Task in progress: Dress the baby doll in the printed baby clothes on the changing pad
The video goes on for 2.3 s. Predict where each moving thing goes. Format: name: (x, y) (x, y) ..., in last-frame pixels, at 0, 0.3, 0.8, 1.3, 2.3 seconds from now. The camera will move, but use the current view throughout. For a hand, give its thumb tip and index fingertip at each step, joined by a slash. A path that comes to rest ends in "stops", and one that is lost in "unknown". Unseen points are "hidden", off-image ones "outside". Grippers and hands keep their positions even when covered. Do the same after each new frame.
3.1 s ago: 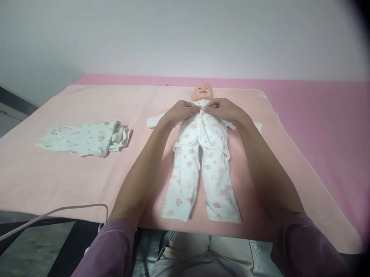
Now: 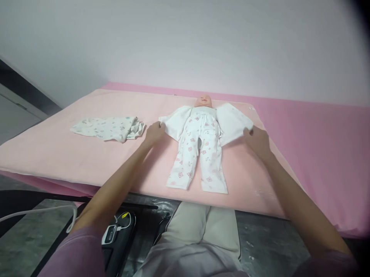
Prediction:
white baby pants with pink print: (199, 150) (199, 150) (198, 158) (200, 170) (196, 192)
left hand: (167, 124)/(164, 130) (191, 120)/(188, 113) (194, 142)/(189, 132) (192, 149)/(186, 145) (197, 181)/(190, 161)
right hand: (243, 132)/(244, 138) (226, 127)/(227, 122) (208, 139)/(214, 133) (207, 156)/(216, 147) (210, 188)/(217, 169)

